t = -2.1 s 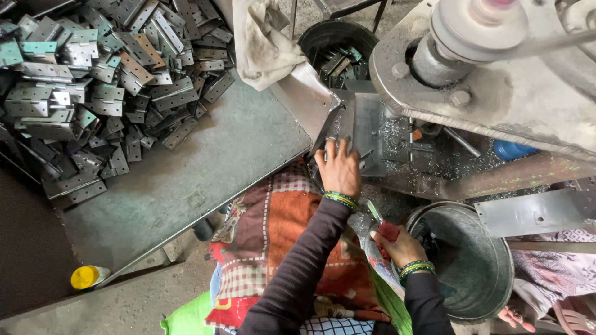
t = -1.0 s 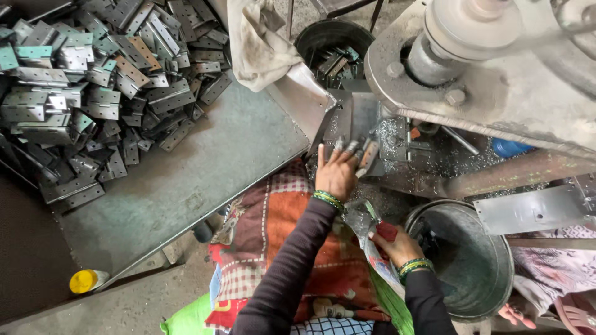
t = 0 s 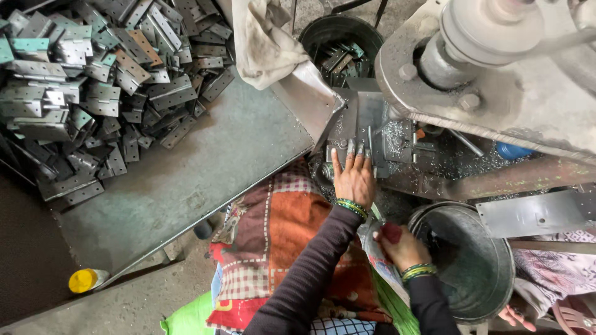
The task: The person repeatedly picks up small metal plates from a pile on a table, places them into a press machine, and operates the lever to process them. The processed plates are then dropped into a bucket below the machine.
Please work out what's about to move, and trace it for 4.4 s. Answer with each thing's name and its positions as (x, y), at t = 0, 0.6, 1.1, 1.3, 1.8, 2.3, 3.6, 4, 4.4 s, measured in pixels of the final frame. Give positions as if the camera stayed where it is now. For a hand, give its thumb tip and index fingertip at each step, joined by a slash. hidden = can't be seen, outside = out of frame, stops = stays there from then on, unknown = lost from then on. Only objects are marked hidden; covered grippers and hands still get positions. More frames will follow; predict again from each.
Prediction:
grey metal hinge: (369, 143) (370, 134) (370, 126) (370, 124) (369, 124) (371, 118) hidden hidden hidden
left hand: (369, 170)/(365, 151) (368, 156)/(366, 141) (364, 154)/(365, 132) (363, 154)/(364, 131) (363, 159)/(363, 135) (366, 150)/(365, 130) (165, 129)/(144, 106) (124, 90)/(114, 80) (177, 145)/(169, 136)
right hand: (376, 235)/(397, 229) (376, 236)/(393, 232) (380, 236)/(398, 237) (371, 238)/(391, 233) (372, 238)/(387, 236) (378, 237)/(394, 237) (374, 229)/(371, 226) (371, 222)/(373, 219) (377, 225)/(386, 224)

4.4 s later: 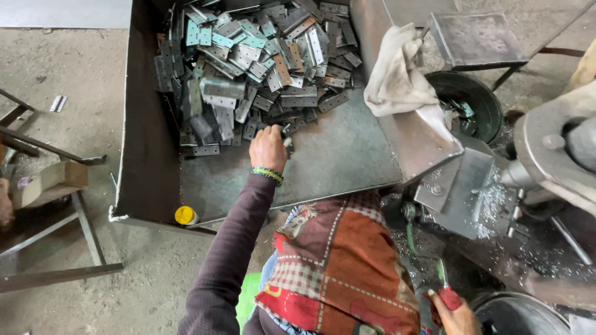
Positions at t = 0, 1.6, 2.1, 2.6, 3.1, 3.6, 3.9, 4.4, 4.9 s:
crank lever with red handle: (449, 298) hidden hidden (440, 284) (440, 293) (435, 296) (446, 297) (455, 303) (457, 306)
grey metal hinge: hidden hidden hidden hidden (341, 162) (449, 213) (455, 211) stops
teal and grey metal hinge: hidden hidden (216, 164) (289, 157) (301, 162) (315, 169) stops
left hand: (282, 142)/(279, 133) (261, 146)/(257, 134) (205, 169)/(200, 153) (278, 155)/(274, 144) (346, 169)/(341, 158) (447, 200)/(454, 183) (443, 234)/(443, 203) (452, 232)/(451, 207) (453, 233)/(453, 207)

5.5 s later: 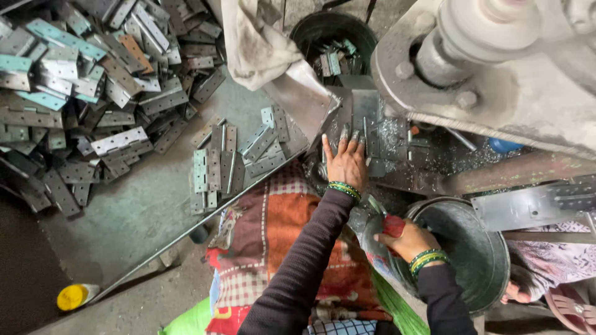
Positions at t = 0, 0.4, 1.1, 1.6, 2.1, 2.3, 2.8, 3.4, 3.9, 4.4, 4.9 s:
crank lever with red handle: (393, 226) (381, 235) (389, 232) (382, 237) (387, 224) (384, 221) (386, 223) (377, 234) (380, 235) (387, 232) (391, 228)
grey metal hinge: (365, 137) (366, 133) (366, 120) (366, 114) (370, 168) (372, 171) (370, 148) (367, 150) (364, 143) (363, 142) (366, 134)
left hand: (362, 159)/(362, 143) (359, 152)/(359, 138) (359, 145)/(359, 128) (359, 137)/(359, 121) (358, 182)/(361, 169) (357, 169)/(368, 160) (368, 172)/(360, 147) (362, 170)/(357, 144) (361, 164)/(358, 139) (367, 165)/(359, 147) (365, 158)/(360, 136)
right hand: (379, 241)/(392, 233) (366, 241)/(382, 229) (374, 240)/(387, 236) (368, 239)/(381, 233) (372, 231)/(391, 225) (369, 228)/(387, 223) (370, 230)/(389, 223) (364, 235)/(380, 231) (367, 238)/(383, 230) (369, 236)/(382, 233) (376, 234)/(383, 234)

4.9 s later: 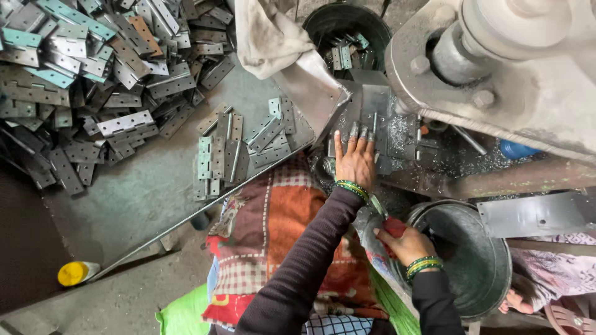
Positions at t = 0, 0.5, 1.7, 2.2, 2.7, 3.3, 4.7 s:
grey metal hinge: (375, 131) (375, 129) (375, 114) (375, 108) hidden hidden hidden
left hand: (373, 155)/(369, 132) (369, 158)/(369, 137) (370, 148)/(370, 129) (368, 148)/(369, 135) (357, 157)/(360, 139) (272, 130)/(268, 130) (266, 144)/(276, 122)

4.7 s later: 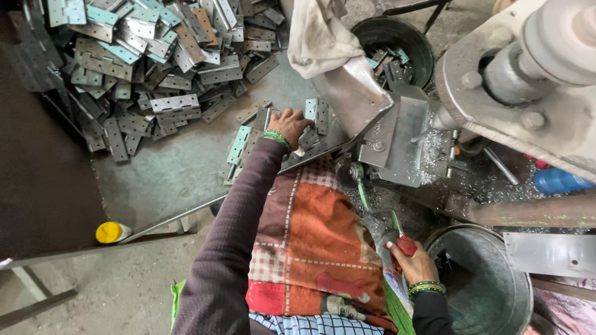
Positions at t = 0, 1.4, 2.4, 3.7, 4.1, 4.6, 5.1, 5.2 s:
grey metal hinge: hidden (270, 158) (386, 161) (403, 155) (404, 153) (403, 155) (405, 149) (407, 144)
left hand: (296, 144)/(309, 125) (258, 163)/(269, 145) (377, 186)/(378, 158) (395, 180)/(397, 155) (405, 177)/(397, 157) (398, 182)/(397, 159) (397, 172)/(399, 152) (400, 169)/(400, 147)
right hand: (389, 244)/(404, 245) (386, 243)/(402, 245) (384, 244)/(394, 243) (393, 245)/(408, 247) (390, 249)/(405, 249) (398, 247)/(416, 249) (397, 248)/(408, 246) (397, 248)/(414, 249)

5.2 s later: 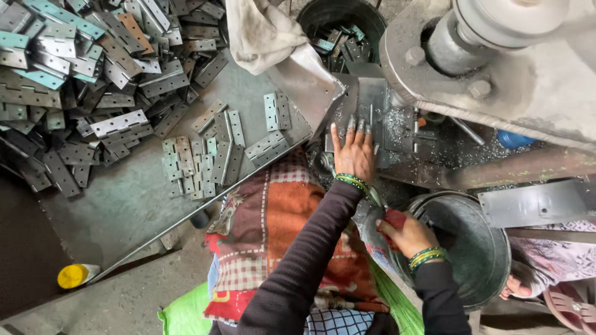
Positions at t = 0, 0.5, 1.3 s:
crank lever with red handle: (394, 220) (394, 219) (384, 229)
grey metal hinge: (372, 122) (371, 116) (373, 100)
left hand: (369, 148)/(366, 126) (364, 141)/(365, 121) (369, 126)/(369, 108)
right hand: (379, 225)/(396, 222) (380, 225)/(396, 222) (371, 229)/(384, 226)

